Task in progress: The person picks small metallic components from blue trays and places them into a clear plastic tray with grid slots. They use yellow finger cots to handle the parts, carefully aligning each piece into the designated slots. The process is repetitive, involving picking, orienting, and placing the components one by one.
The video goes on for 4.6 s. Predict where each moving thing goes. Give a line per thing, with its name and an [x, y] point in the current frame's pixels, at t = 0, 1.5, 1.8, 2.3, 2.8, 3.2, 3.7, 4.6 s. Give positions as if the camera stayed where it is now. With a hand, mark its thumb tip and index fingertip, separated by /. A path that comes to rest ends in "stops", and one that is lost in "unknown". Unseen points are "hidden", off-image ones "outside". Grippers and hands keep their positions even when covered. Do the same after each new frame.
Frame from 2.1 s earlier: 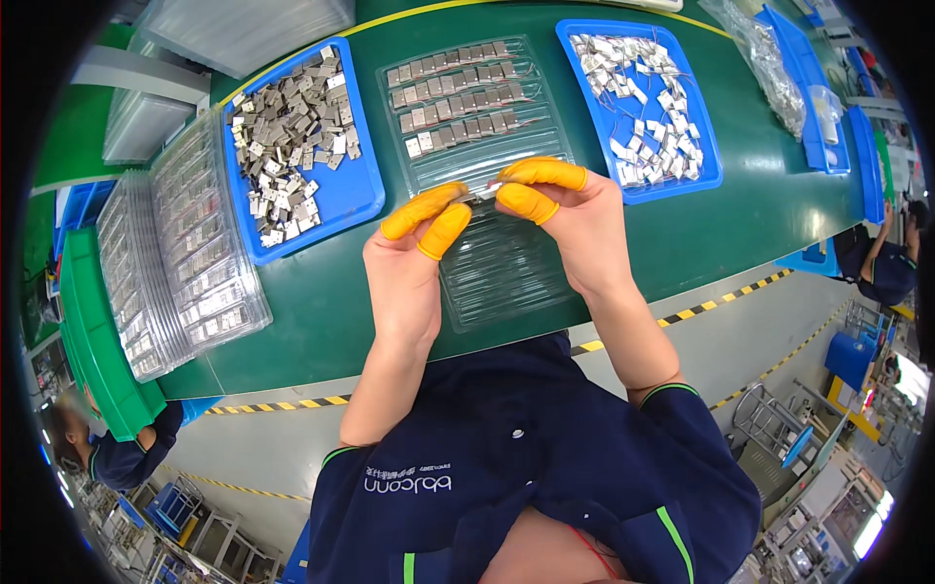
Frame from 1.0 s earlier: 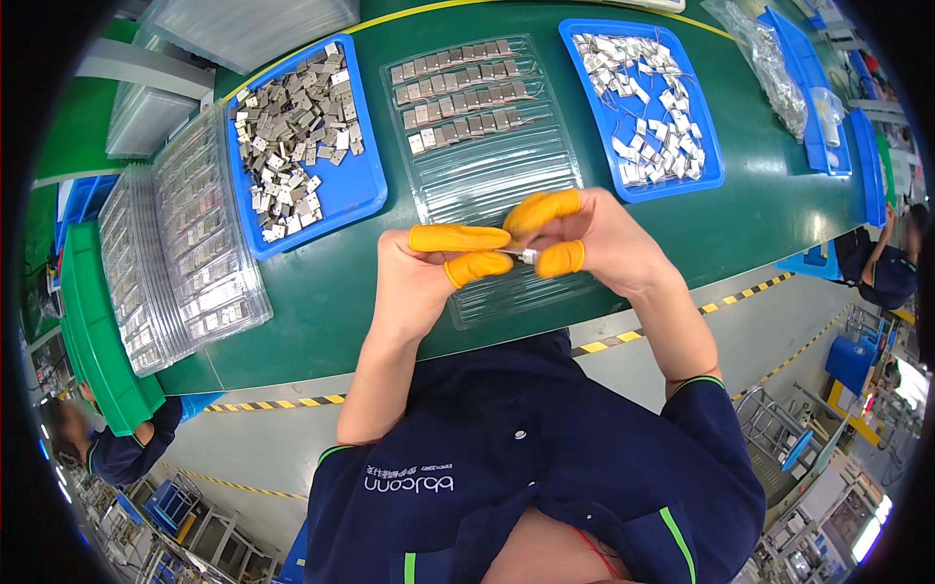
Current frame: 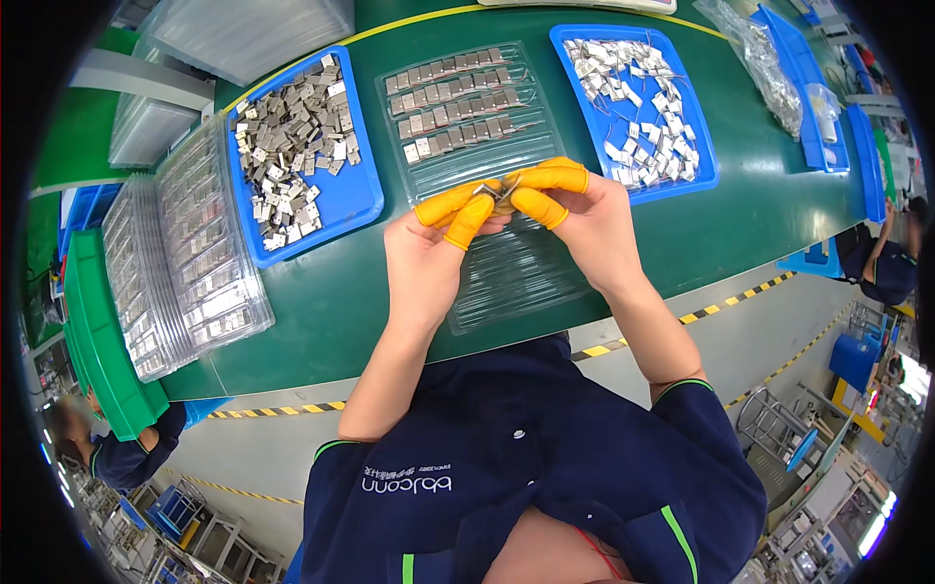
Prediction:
small metal shell: [492, 194] [514, 124] stops
left hand: [486, 207]/[490, 184] [487, 143]/[480, 102] [541, 200]/[520, 123] [536, 202]/[522, 136] [541, 306]/[553, 241] [471, 231]/[445, 168] [482, 227]/[435, 160] [491, 232]/[438, 163]
right hand: [518, 202]/[514, 177] [565, 120]/[557, 106] [558, 130]/[546, 116] [588, 130]/[566, 121] [655, 136]/[675, 117] [644, 145]/[659, 129] [646, 161]/[633, 129] [489, 179]/[469, 156]

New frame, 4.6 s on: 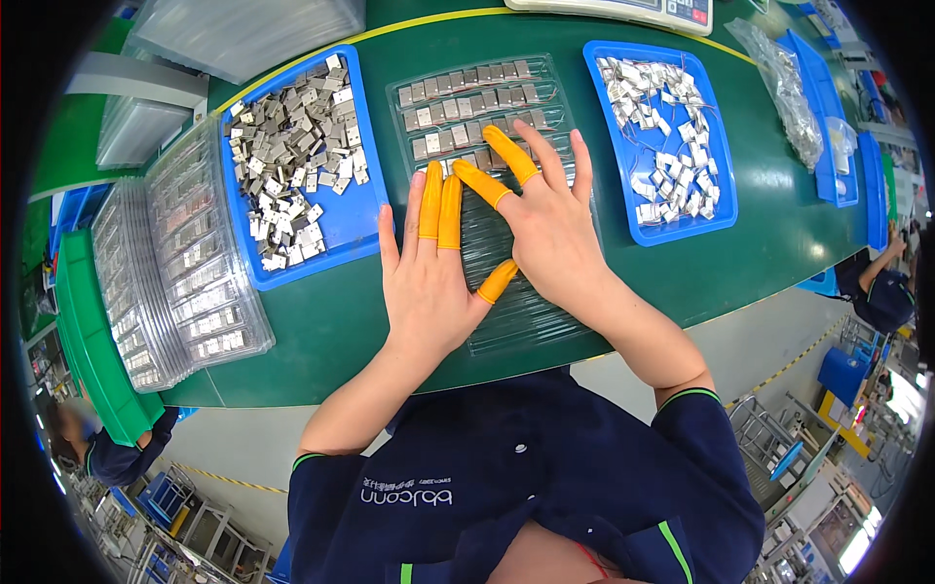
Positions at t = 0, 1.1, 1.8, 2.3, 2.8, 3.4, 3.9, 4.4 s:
left hand: [506, 260]/[454, 185] [502, 259]/[458, 182] [475, 332]/[466, 285] [494, 251]/[474, 191] unknown
right hand: [507, 206]/[487, 178] [652, 157]/[658, 135] [657, 202]/[699, 175] [541, 178]/[531, 127] [504, 212]/[502, 159] [531, 191]/[543, 156] [684, 204]/[716, 193] [644, 107]/[670, 69]

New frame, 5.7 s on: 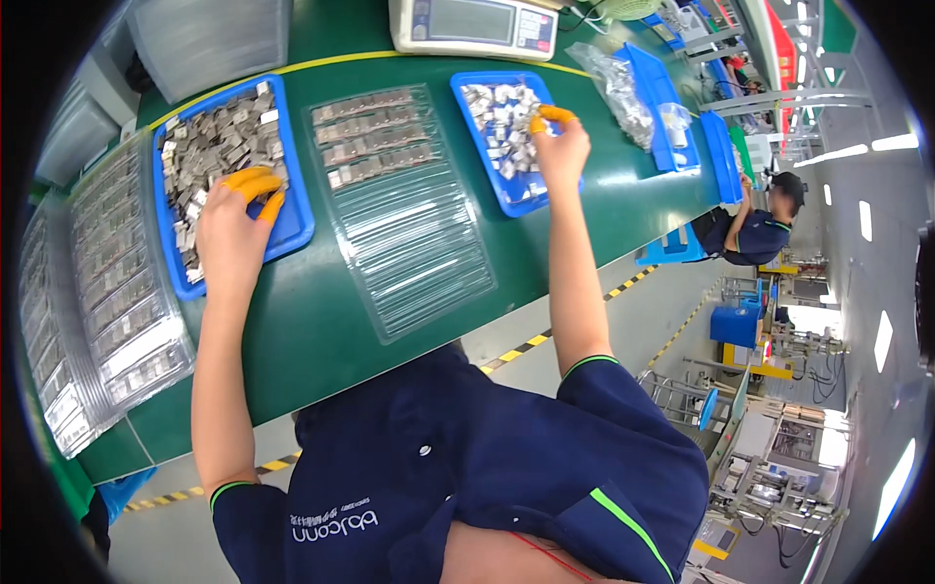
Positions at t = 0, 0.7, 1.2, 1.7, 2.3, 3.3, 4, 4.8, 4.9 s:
small metal shell: hidden [304, 222] [350, 241] [353, 248] [370, 304] [340, 201] stops
white wired insert: hidden [534, 123] [383, 210] [370, 239] [377, 301] hidden hidden hidden hidden
left hand: [275, 196]/[270, 182] [306, 238]/[300, 207] [344, 256]/[334, 231] [347, 263]/[340, 240] [360, 311]/[360, 283] [254, 205]/[238, 189] [249, 206]/[245, 191] [348, 225]/[342, 202] [358, 229]/[351, 204]
right hand: [539, 119]/[549, 111] [537, 134]/[543, 119] [394, 221]/[386, 200] [386, 245]/[384, 228] [386, 305]/[359, 283] [492, 144]/[498, 125] [524, 151]/[527, 137] [516, 157]/[518, 143] [505, 162]/[507, 147]

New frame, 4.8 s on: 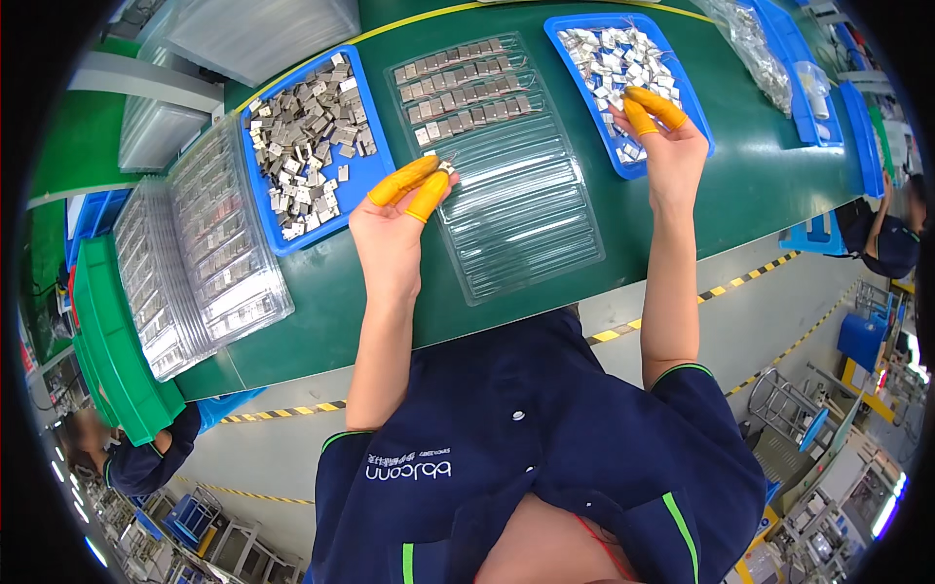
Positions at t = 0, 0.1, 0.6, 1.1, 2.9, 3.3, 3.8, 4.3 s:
small metal shell: [446, 168] [457, 169] [481, 181] [484, 196] hidden [439, 220] [435, 206] [443, 155]
white wired insert: [621, 96] [609, 100] [496, 173] [497, 192] hidden hidden hidden hidden
left hand: [437, 183]/[432, 159] [449, 186]/[443, 160] [465, 195]/[461, 172] [471, 208]/[466, 182] [457, 222]/[472, 242] [444, 231]/[453, 226] [443, 214]/[449, 213] [451, 207]/[431, 184]
right hand: [630, 107]/[632, 91] [616, 112]/[619, 95] [519, 176]/[516, 159] [518, 194]/[517, 180] [483, 225]/[472, 189] [482, 227]/[460, 197] [475, 215]/[468, 193] [466, 158]/[469, 147]

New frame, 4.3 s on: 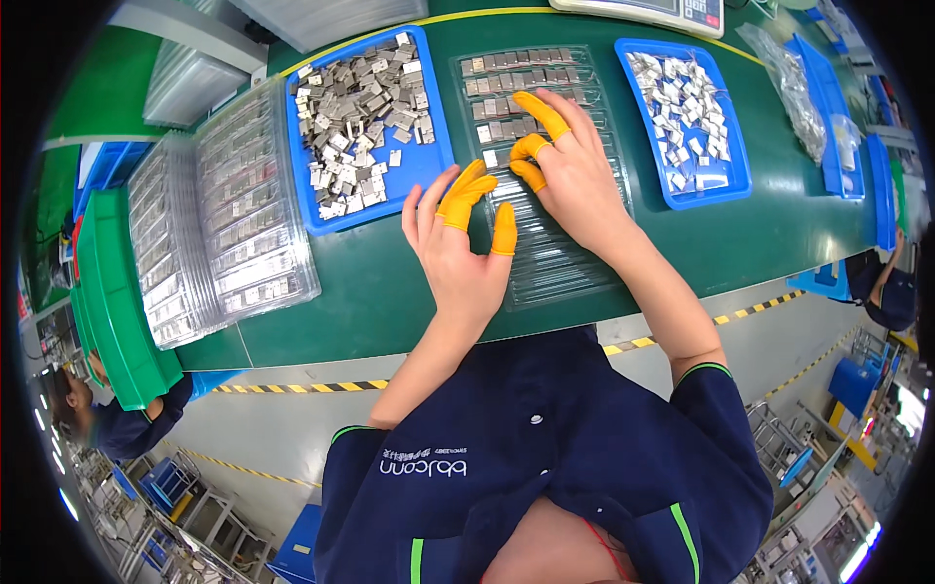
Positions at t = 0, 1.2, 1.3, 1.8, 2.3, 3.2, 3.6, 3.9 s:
small metal shell: hidden [380, 163] [367, 171] [500, 181] [532, 213] [540, 251] [522, 161] hidden
white wired insert: hidden [673, 126] [680, 126] [639, 143] [545, 213] hidden hidden hidden
left hand: [505, 212]/[490, 186] [387, 168]/[367, 158] [384, 164]/[365, 153] [491, 196]/[484, 168] [514, 235]/[513, 203] [522, 251]/[528, 231] [508, 203]/[492, 163] [513, 212]/[505, 169]
right hand: [523, 164]/[527, 153] [678, 134]/[687, 125] [684, 134]/[690, 127] [644, 151]/[636, 122] [558, 219]/[561, 198] [537, 256]/[539, 234] [552, 177]/[550, 158] [533, 168]/[523, 154]

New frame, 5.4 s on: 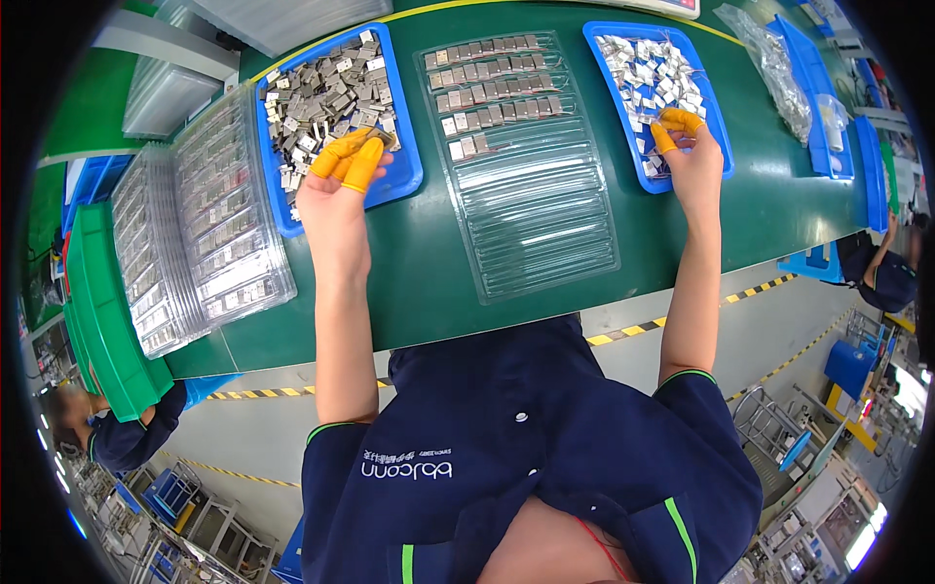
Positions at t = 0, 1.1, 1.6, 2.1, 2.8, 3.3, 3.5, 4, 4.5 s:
small metal shell: [383, 139] [479, 174] [487, 176] [500, 187] [509, 224] [510, 246] [503, 243] [494, 139] [492, 141]
white wired insert: [656, 120] [497, 160] [502, 166] [514, 184] [521, 224] hidden hidden hidden hidden
left hand: [373, 148]/[370, 128] [472, 192]/[463, 164] [479, 194]/[466, 164] [492, 206]/[482, 181] [493, 236]/[492, 213] [493, 259]/[494, 236] [487, 255]/[488, 232] [356, 191]/[352, 170] [382, 147]/[362, 125]
right hand: [655, 129]/[666, 118] [512, 163]/[508, 142] [515, 176]/[516, 147] [530, 195]/[530, 170] [530, 230]/[522, 205] [518, 251]/[510, 230] [512, 246]/[505, 228] [516, 145]/[508, 135] [657, 114]/[668, 99]

